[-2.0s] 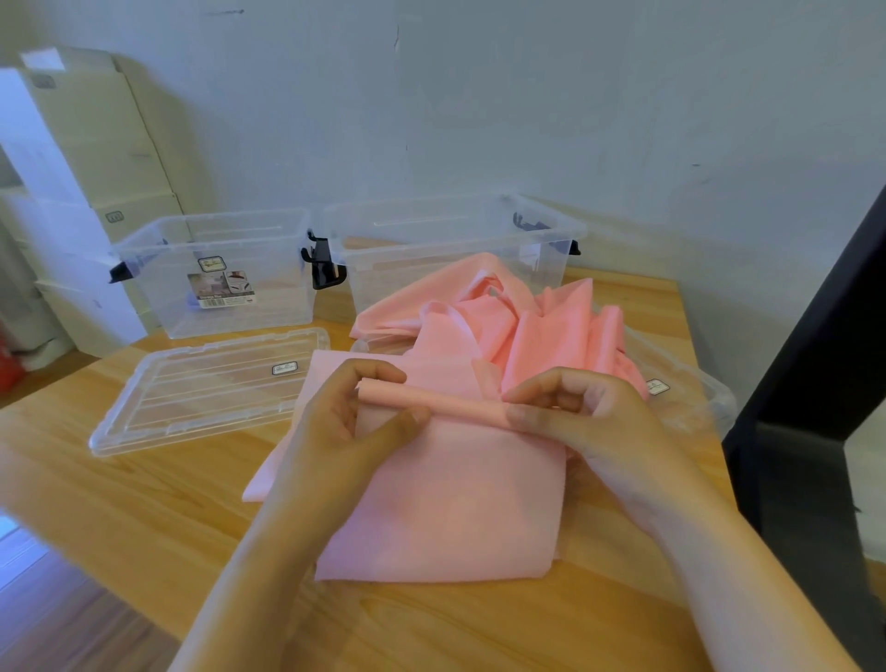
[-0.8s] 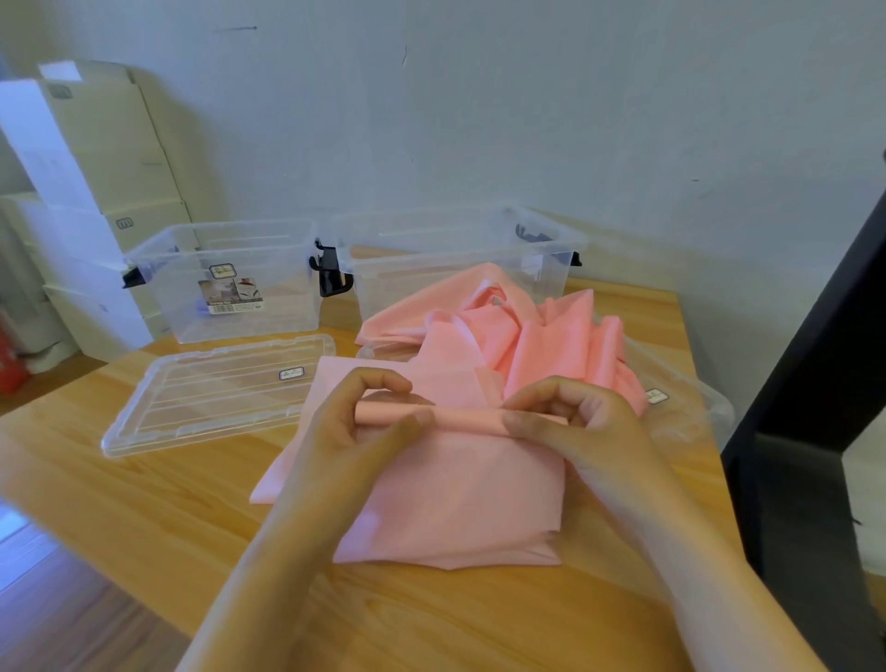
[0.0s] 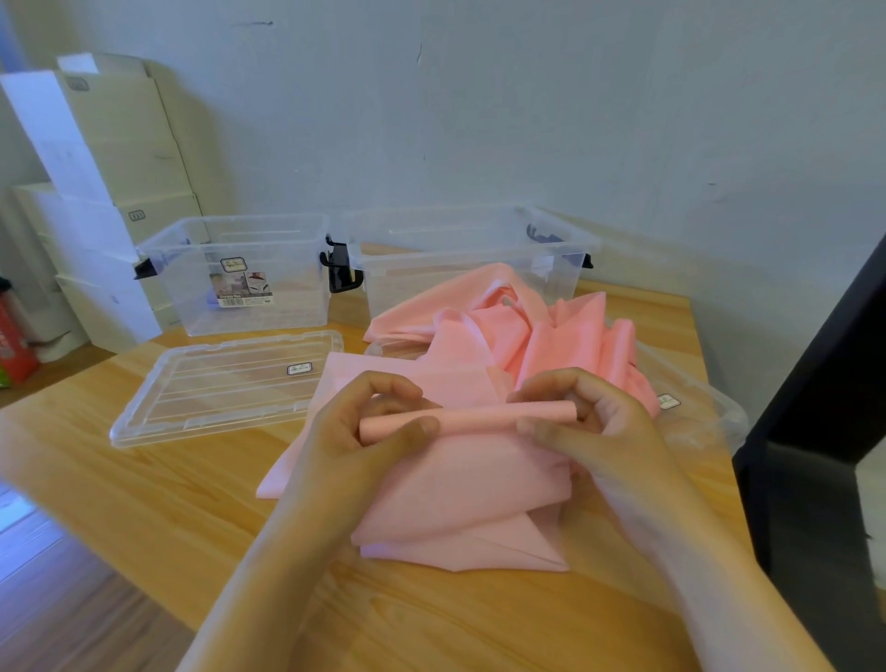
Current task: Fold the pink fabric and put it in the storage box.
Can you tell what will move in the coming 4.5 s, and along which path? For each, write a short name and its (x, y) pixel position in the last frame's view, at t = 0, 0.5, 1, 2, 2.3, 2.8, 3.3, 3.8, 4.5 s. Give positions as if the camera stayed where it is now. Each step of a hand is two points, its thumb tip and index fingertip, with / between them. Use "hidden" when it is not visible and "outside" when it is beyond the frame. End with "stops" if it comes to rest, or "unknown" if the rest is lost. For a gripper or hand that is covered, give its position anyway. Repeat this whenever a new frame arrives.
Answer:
left hand: (446, 423)/(425, 404) (447, 420)/(429, 404) (447, 413)/(427, 401) (423, 423)/(405, 390) (430, 416)/(398, 373) (404, 425)/(405, 419) (393, 416)/(395, 405) (389, 424)/(401, 383) (385, 402)/(396, 381)
right hand: (512, 429)/(517, 395) (517, 428)/(519, 402) (516, 426)/(518, 401) (509, 427)/(513, 410) (534, 404)/(524, 388) (542, 412)/(519, 399) (541, 414)/(523, 409) (560, 412)/(539, 387) (558, 408)/(538, 386)

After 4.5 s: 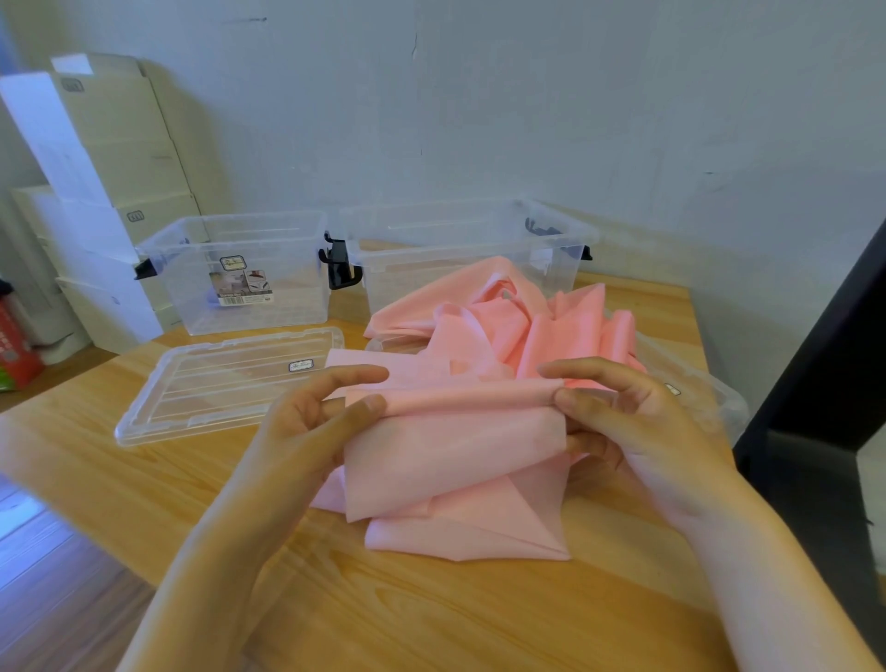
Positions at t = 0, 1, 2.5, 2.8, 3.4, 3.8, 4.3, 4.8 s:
left hand: (386, 395)/(396, 375) (405, 392)/(401, 380) (421, 401)/(403, 395) (408, 414)/(405, 377) (421, 418)/(407, 395) (452, 423)/(431, 403) (454, 425)/(429, 406) (446, 431)/(419, 399)
right hand: (557, 398)/(536, 377) (541, 403)/(532, 377) (529, 421)/(523, 388) (527, 408)/(514, 394) (527, 415)/(524, 377) (531, 405)/(526, 380) (526, 415)/(520, 389) (522, 420)/(513, 397)

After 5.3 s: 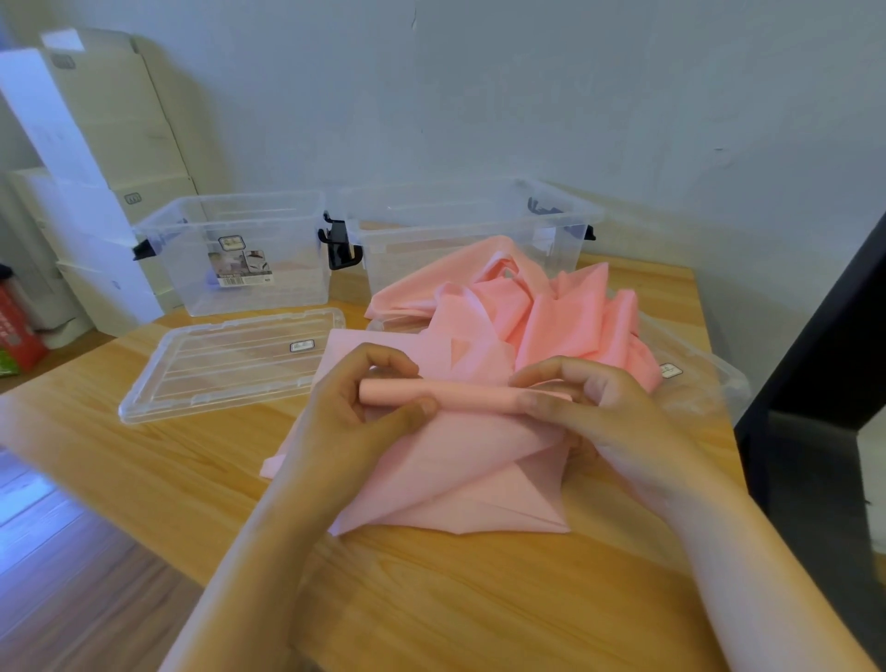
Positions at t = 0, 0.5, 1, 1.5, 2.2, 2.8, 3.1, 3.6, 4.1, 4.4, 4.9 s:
right hand: (507, 404)/(506, 388) (517, 403)/(516, 382) (506, 408)/(496, 400) (526, 352)/(534, 408) (519, 402)/(515, 380) (513, 400)/(509, 373) (511, 398)/(507, 386) (513, 393)/(505, 389) (512, 406)/(514, 371) stops

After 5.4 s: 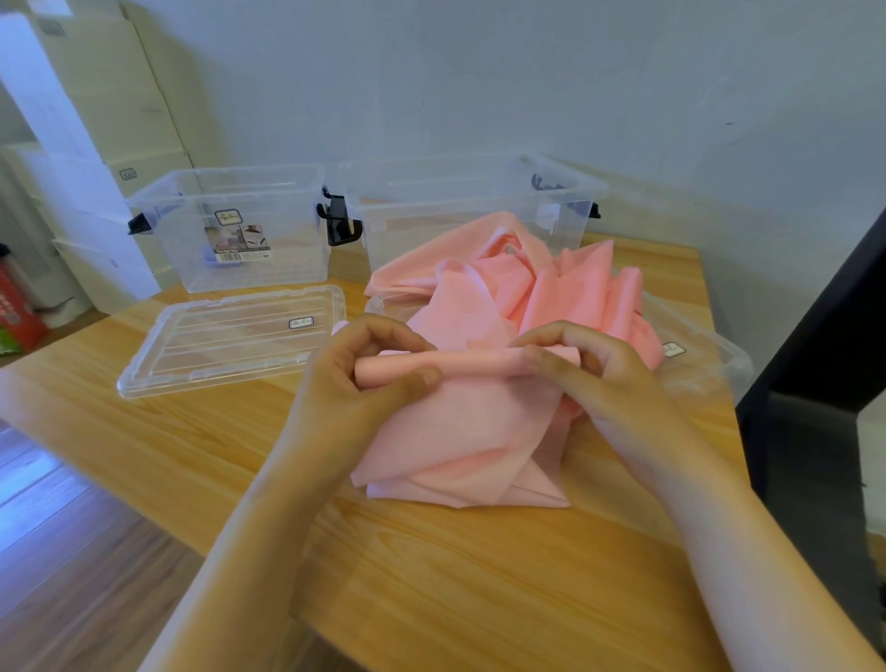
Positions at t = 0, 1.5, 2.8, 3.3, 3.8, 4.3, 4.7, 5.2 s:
pink fabric strip: (462, 413) (510, 275) (475, 334) (469, 468) (469, 489) (470, 481) stops

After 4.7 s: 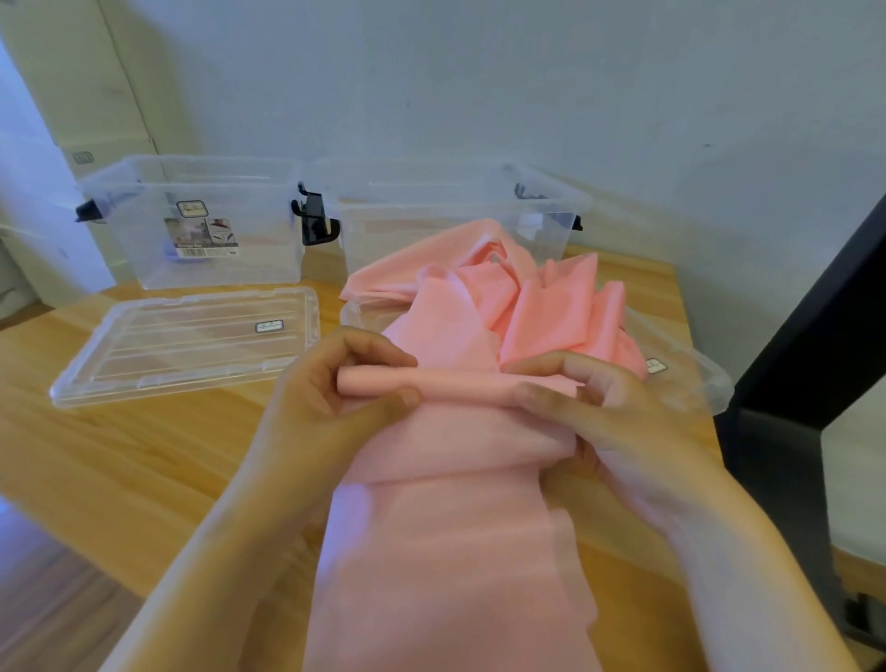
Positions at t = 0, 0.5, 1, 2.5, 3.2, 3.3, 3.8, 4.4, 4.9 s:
pink fabric strip: (450, 499) (452, 506) (450, 511) (451, 513) (449, 517) (449, 517) (462, 517) (467, 517) (454, 515)
left hand: (415, 401)/(407, 370) (421, 392)/(404, 354) (408, 372)/(409, 353) (430, 409)/(413, 380) (424, 403)/(409, 375) (430, 406)/(411, 371) (427, 400)/(426, 375) (422, 392)/(422, 366) (426, 405)/(407, 344)
right hand: (517, 396)/(497, 374) (513, 405)/(501, 367) (505, 402)/(510, 374) (502, 414)/(506, 367) (500, 400)/(501, 373) (501, 393)/(499, 384) (511, 401)/(526, 373) (513, 405)/(510, 375) (509, 393)/(498, 367)

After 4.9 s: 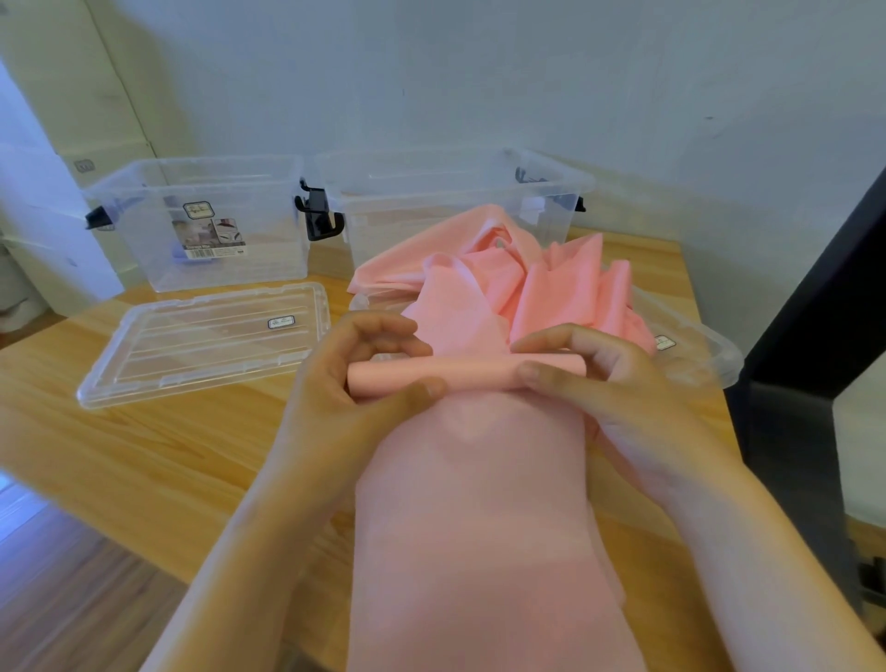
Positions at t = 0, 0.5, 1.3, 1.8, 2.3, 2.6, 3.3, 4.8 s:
pink fabric strip: (475, 492) (476, 488) (468, 485) (470, 478) (477, 475) (475, 475) (474, 475) (475, 453)
left hand: (442, 388)/(421, 330) (451, 385)/(433, 349) (436, 384)/(421, 346) (423, 366)/(417, 340) (431, 380)/(412, 336) (438, 377)/(421, 346) (436, 383)/(427, 364) (444, 397)/(423, 359)
right hand: (522, 373)/(510, 349) (518, 384)/(522, 344) (516, 382)/(516, 352) (528, 381)/(534, 344) (542, 365)/(533, 337) (541, 381)/(535, 327) (533, 383)/(515, 339) (522, 382)/(504, 364)

